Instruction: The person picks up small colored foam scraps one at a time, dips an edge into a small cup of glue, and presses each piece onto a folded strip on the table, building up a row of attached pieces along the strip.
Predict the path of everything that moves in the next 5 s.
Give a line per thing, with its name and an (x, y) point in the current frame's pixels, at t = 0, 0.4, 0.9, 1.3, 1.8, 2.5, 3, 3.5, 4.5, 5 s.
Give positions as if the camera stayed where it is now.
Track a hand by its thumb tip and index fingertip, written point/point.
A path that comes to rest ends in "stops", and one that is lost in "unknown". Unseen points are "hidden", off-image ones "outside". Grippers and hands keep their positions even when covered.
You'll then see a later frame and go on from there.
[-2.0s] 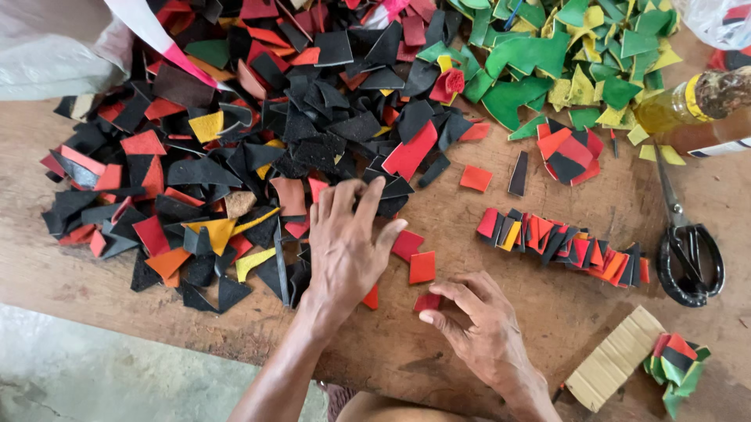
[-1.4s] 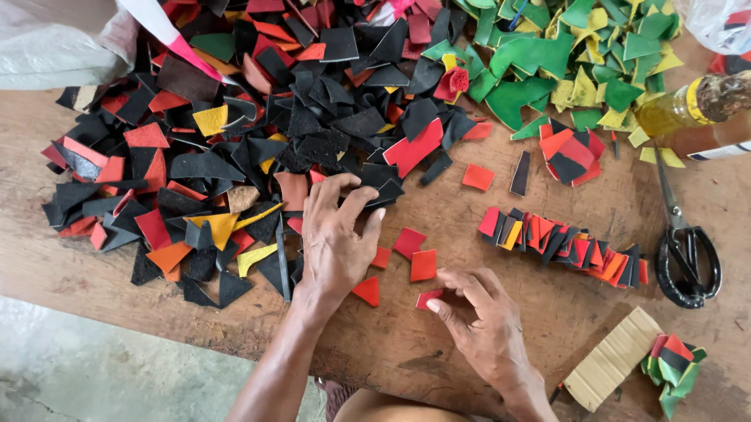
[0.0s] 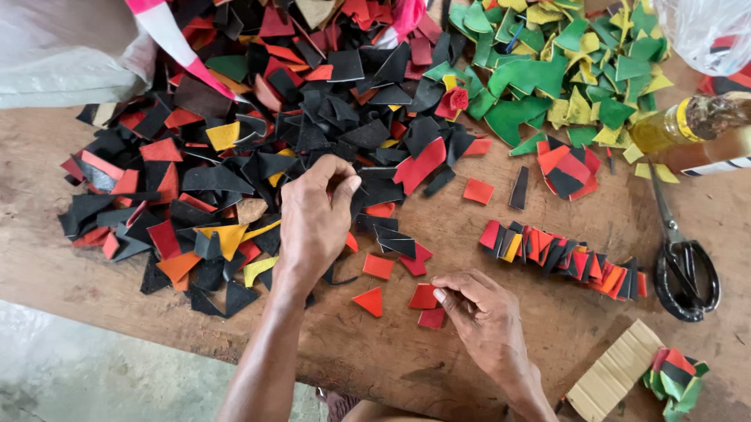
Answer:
left hand: (357, 178)/(350, 177) (388, 219)/(385, 207) (349, 226)/(351, 207) (375, 231)/(378, 214) (343, 223)/(348, 217) (309, 220)/(321, 207) (348, 216)/(349, 198) (344, 230)/(344, 194) (345, 207)/(343, 195) (354, 240)/(358, 216)
right hand: (438, 293)/(436, 282) (443, 292)/(447, 273) (439, 262)/(445, 236) (438, 245)/(448, 226) (450, 301)/(456, 273) (448, 205)/(425, 173) (426, 207)/(425, 192) (377, 244)/(371, 210) (457, 238)/(458, 222) (452, 282)/(454, 264)

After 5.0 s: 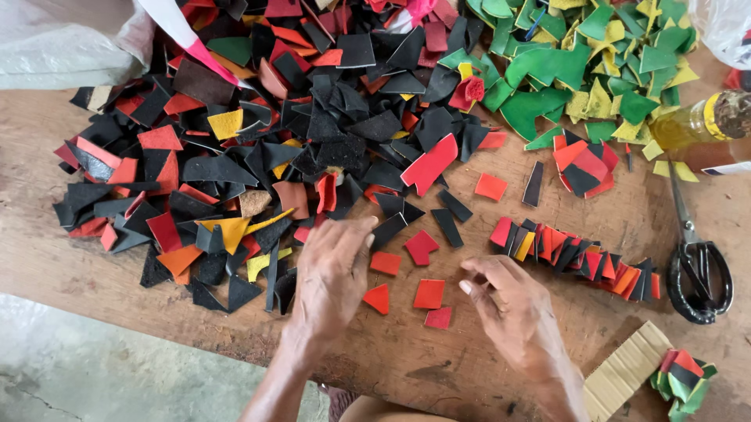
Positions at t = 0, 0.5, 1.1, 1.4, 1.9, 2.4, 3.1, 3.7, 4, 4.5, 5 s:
small bright orange scrap: hidden hidden (349, 256) (349, 256) (368, 263) (449, 273) (466, 278) (467, 279) (470, 279) (457, 272) (446, 263)
coral red scrap: (325, 192) (325, 192) (325, 192) (330, 186) (336, 229) stops
left hand: (367, 240)/(372, 216) (384, 298)/(374, 252) (330, 238)/(322, 224) (333, 200)/(322, 191) (332, 237)/(325, 204) (336, 232)/(330, 204) (375, 270)/(376, 257) (380, 277)/(385, 262) (384, 277)/(388, 262) (395, 286)/(404, 266) (371, 204)/(394, 158)
right hand: (466, 284)/(469, 265) (436, 337)/(449, 268) (427, 316)/(437, 279) (425, 310)/(437, 275) (379, 279)/(380, 268) (453, 279)/(456, 267) (470, 285)/(483, 274) (491, 306)/(475, 281) (480, 297)/(477, 281) (461, 288)/(463, 273) (449, 279)/(454, 265)

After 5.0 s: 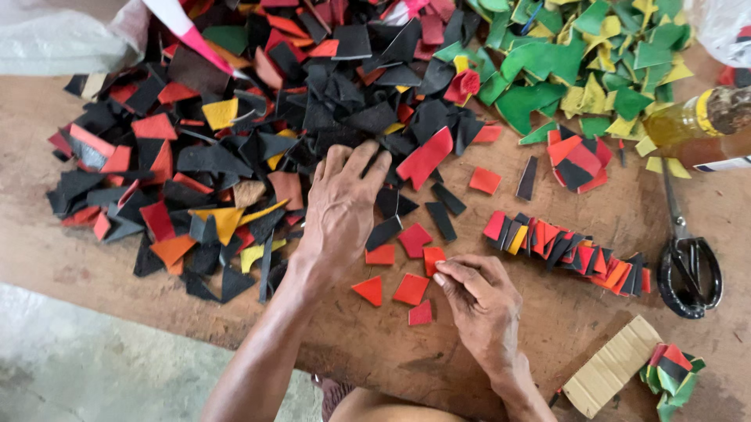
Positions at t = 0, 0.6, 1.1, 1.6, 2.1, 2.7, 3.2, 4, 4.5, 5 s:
coral red scrap: (328, 226) (328, 226) (328, 226) (328, 226) (328, 226) (328, 226) (328, 226) (318, 214) (323, 209) (316, 218)
left hand: (360, 199)/(384, 154) (391, 180)/(388, 146) (390, 176)/(389, 163) (369, 269)/(374, 229) (352, 226)/(356, 206) (377, 250)/(380, 236) (430, 277)/(435, 253) (390, 245)/(379, 211) (353, 236)/(354, 217) (409, 277)/(403, 251)
right hand: (438, 275)/(442, 261) (438, 274)/(442, 261) (439, 275)/(441, 261) (439, 277)/(442, 263) (431, 243)/(438, 220) (448, 270)/(451, 253) (477, 347)/(473, 323) (434, 274)/(446, 251) (441, 264)/(450, 246) (438, 275)/(438, 260)

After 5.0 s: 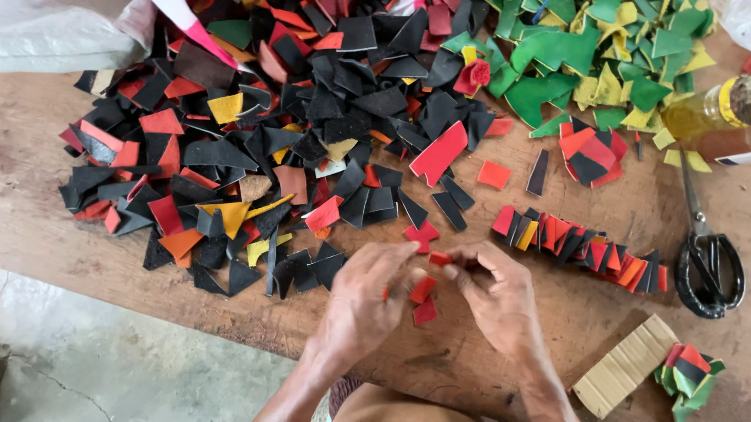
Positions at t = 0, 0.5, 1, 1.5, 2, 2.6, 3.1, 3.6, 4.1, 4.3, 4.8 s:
orange-red square scrap: (422, 288) (422, 288) (422, 288) (422, 288) (422, 288) (422, 288) (422, 288) (394, 252) (367, 217) (383, 209) (383, 209)
notched crimson scrap: (421, 236) (421, 236) (421, 236) (421, 236) (421, 236) (421, 236) (421, 236) (417, 233) (398, 191) (398, 191) hidden
black triangular scrap: (412, 209) (412, 209) (411, 203) (446, 241) (445, 248) (448, 248) (448, 244) (436, 227) (412, 187) hidden hidden
black rectangular scrap: (449, 211) (449, 211) (449, 211) (449, 211) (449, 211) (449, 211) (449, 211) (449, 211) (430, 195) hidden hidden
left hand: (416, 273)/(411, 246) (398, 272)/(406, 258) (386, 259)/(395, 242) (384, 255)/(393, 225) (378, 269)/(391, 231) (393, 271)/(410, 253) (399, 263)/(409, 246) (442, 324)/(458, 271) (403, 278)/(428, 230) (422, 281)/(446, 239) (441, 243)/(450, 197)
right hand: (447, 271)/(447, 255) (439, 257)/(430, 241) (413, 217)/(423, 200) (450, 254)/(453, 243) (449, 260)/(450, 250) (456, 259)/(456, 248) (454, 253)/(454, 241) (469, 256)/(472, 225) (442, 211)/(459, 169) (427, 197)/(447, 156) (459, 160)/(484, 119)

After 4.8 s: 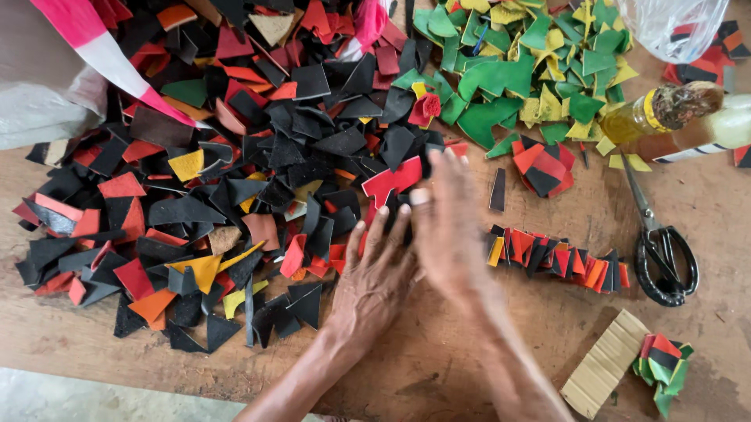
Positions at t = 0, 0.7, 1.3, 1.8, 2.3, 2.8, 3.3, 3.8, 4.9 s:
small glass glue jar: (625, 121) (625, 121) (625, 121) (625, 121) (625, 121) (625, 121) (625, 121) (646, 105) (542, 343)
glue-crusted yellow lid: (677, 104) (677, 104) (677, 104) (677, 104) (677, 104) (677, 104) (677, 104) (694, 84) (579, 344)
black-handled scissors: (652, 232) (652, 232) (652, 232) (652, 232) (652, 232) (652, 228) (685, 265) (704, 282) (704, 282)
cardboard strip: (606, 362) (606, 362) (606, 362) (606, 362) (606, 362) (606, 362) (606, 362) (606, 362) (631, 348)
red and black patchwork stack: (543, 166) (543, 166) (543, 166) (543, 166) (543, 166) (554, 161) (552, 131) (535, 125) (535, 125)
light orange square scrap: (458, 202) (461, 201) (460, 202) (438, 204) (428, 204) (419, 204) stops
left hand: (416, 271)/(418, 226) (463, 243)/(451, 227) (475, 263)/(472, 248) (445, 243)/(461, 222) (460, 206)/(487, 188) (555, 197)/(578, 174) (601, 157)/(613, 114) (683, 122)/(701, 58) (560, 364)/(587, 312)
right hand: (421, 192)/(439, 151) (499, 209)/(491, 194) (473, 199)/(473, 186) (570, 231)/(571, 214) (606, 273)/(615, 258) (645, 261)/(691, 238) (684, 295)/(720, 270) (644, 211)/(656, 176) (594, 349)/(612, 314)

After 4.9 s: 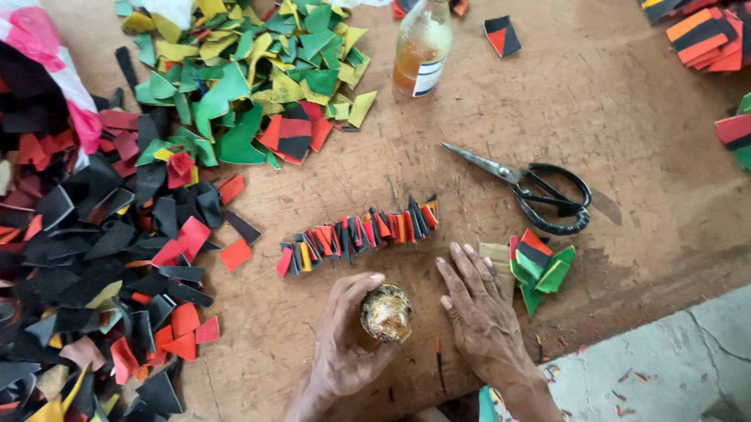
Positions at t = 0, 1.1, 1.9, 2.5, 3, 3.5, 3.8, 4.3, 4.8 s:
small glass glue jar: (383, 321) (422, 317) (403, 312) (403, 312) (380, 312) stops
glue-crusted yellow lid: (386, 312) (564, 245) (480, 216) stops
cardboard strip: (496, 272) (470, 299) stops
left hand: (400, 334)/(375, 280) (438, 338)/(430, 280) (417, 333)/(412, 281) (420, 329)/(416, 280) (404, 345)/(387, 262) (277, 283)/(278, 261) (279, 262)/(276, 234) (280, 262)/(273, 252) (277, 272)/(268, 270)
right hand: (446, 297)/(443, 257) (557, 245)/(571, 218) (432, 342)/(430, 316) (492, 230)/(506, 203) (486, 229)/(549, 158) (488, 260)/(522, 240) (415, 340)/(418, 253) (391, 353)/(379, 294) (392, 331)/(375, 298)

